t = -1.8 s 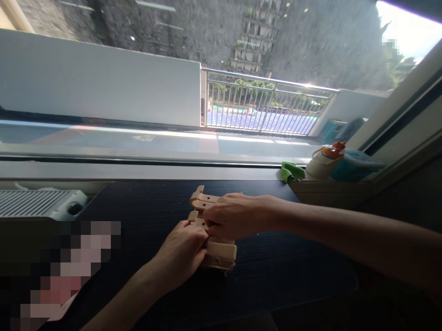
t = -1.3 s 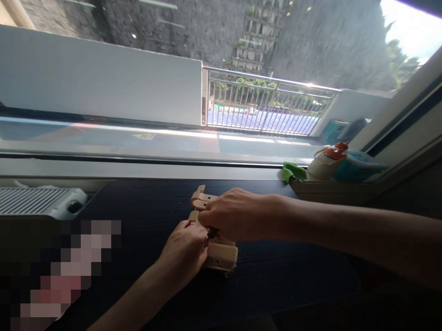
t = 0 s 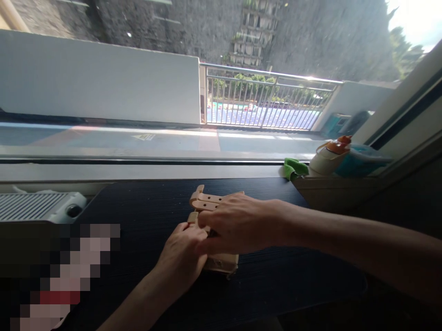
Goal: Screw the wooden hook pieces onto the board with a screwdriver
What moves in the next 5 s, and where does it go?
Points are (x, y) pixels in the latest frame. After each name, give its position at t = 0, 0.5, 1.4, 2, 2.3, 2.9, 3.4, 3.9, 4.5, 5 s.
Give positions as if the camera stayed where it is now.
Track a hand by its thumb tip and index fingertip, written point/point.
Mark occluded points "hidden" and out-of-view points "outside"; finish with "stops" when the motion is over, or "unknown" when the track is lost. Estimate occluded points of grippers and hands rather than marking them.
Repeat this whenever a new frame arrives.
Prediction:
black-handled screwdriver: (223, 231) (229, 228) (221, 232) (214, 235) (213, 234) (211, 232) (211, 234) (211, 236) (210, 237) (216, 245)
left hand: (204, 247)/(210, 249) (207, 245)/(212, 251) (204, 245)/(209, 250) (205, 245)/(208, 253) (204, 244)/(209, 251) (204, 244)/(207, 251) (203, 245)/(208, 249) (204, 244)/(209, 248) (178, 252)/(176, 230) (192, 270)/(184, 248)
right hand: (206, 235)/(211, 227) (243, 232)/(249, 235) unknown

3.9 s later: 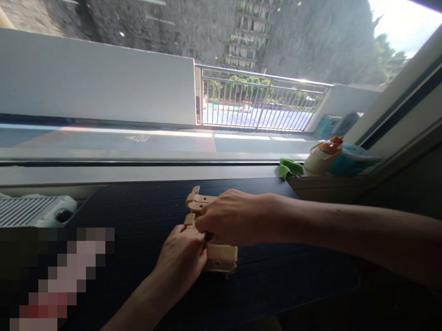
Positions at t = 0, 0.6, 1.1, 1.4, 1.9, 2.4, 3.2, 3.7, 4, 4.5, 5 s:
black-handled screwdriver: (209, 236) (208, 237) (214, 245) (214, 247) (217, 241) (220, 235) (221, 228) (218, 232) (221, 228) (219, 233) (220, 232)
left hand: (201, 244)/(207, 249) (176, 253)/(173, 231) (190, 271)/(181, 249) (195, 263)/(202, 251) (198, 262)/(205, 262) stops
right hand: (214, 233)/(215, 237) (209, 236)/(209, 236) (220, 235)/(219, 240) (219, 238)/(222, 238) (223, 233)/(224, 236) (229, 228)/(226, 232) (226, 227)/(224, 230) (218, 229)/(221, 229) (227, 222)/(221, 226) (219, 228)/(226, 227) (220, 226)/(223, 223)

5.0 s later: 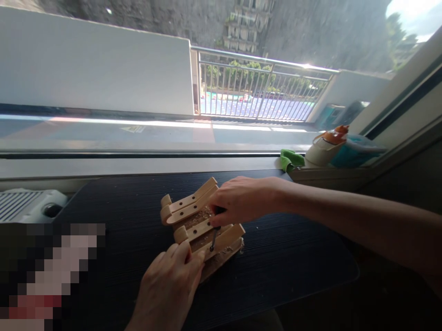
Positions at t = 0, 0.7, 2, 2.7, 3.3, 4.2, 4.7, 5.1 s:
left hand: (193, 260)/(203, 256) (194, 260)/(204, 253) (187, 264)/(190, 241) (189, 269)/(180, 255) (195, 266)/(183, 258) (195, 269)/(184, 256) stops
right hand: (216, 221)/(220, 218) (213, 221)/(220, 219) (224, 222)/(222, 225) (222, 224)/(220, 229) (225, 228)/(219, 234) (224, 226)/(216, 235) (220, 227)/(220, 228) (220, 228)/(219, 230)

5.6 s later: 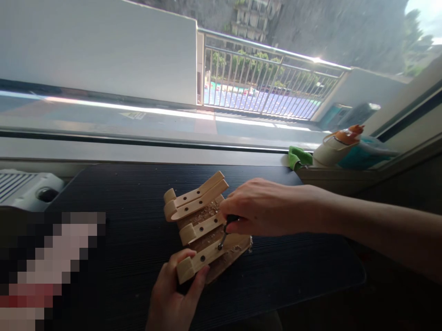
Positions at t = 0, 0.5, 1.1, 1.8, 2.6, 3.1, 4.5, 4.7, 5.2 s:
right hand: (231, 226)/(237, 227) (228, 224)/(235, 223) (232, 224)/(227, 221) (228, 221)/(236, 221) (234, 225)/(237, 223) (234, 224)/(231, 227) (226, 224)/(234, 226) (239, 226)/(235, 233) (238, 231)/(238, 237)

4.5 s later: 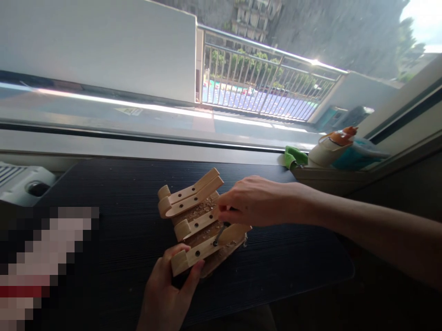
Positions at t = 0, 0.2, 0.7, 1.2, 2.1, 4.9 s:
black-handled screwdriver: (223, 228) (224, 221) (225, 225) (232, 223) (231, 225) (226, 239)
left hand: (199, 259)/(188, 247) (198, 259)/(188, 247) (198, 259)/(188, 247) (198, 259)/(188, 247) (209, 268)/(187, 251) unknown
right hand: (223, 216)/(231, 219) (236, 218)/(232, 225) (235, 223)/(234, 229) (240, 224)/(234, 219) (241, 224)/(237, 225) (235, 233)/(235, 238)

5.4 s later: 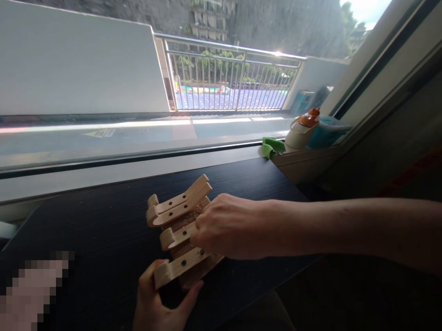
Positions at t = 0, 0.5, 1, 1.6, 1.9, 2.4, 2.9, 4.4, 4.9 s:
black-handled screwdriver: hidden hidden hidden hidden (203, 242) (206, 239) stops
right hand: (212, 239)/(214, 248) (209, 245)/(210, 253) (211, 243)/(213, 249) (209, 243)/(214, 249) (204, 237)/(212, 231) (204, 235)/(213, 232) (213, 237)/(216, 237) (214, 242)/(211, 235) (209, 233)/(219, 231)

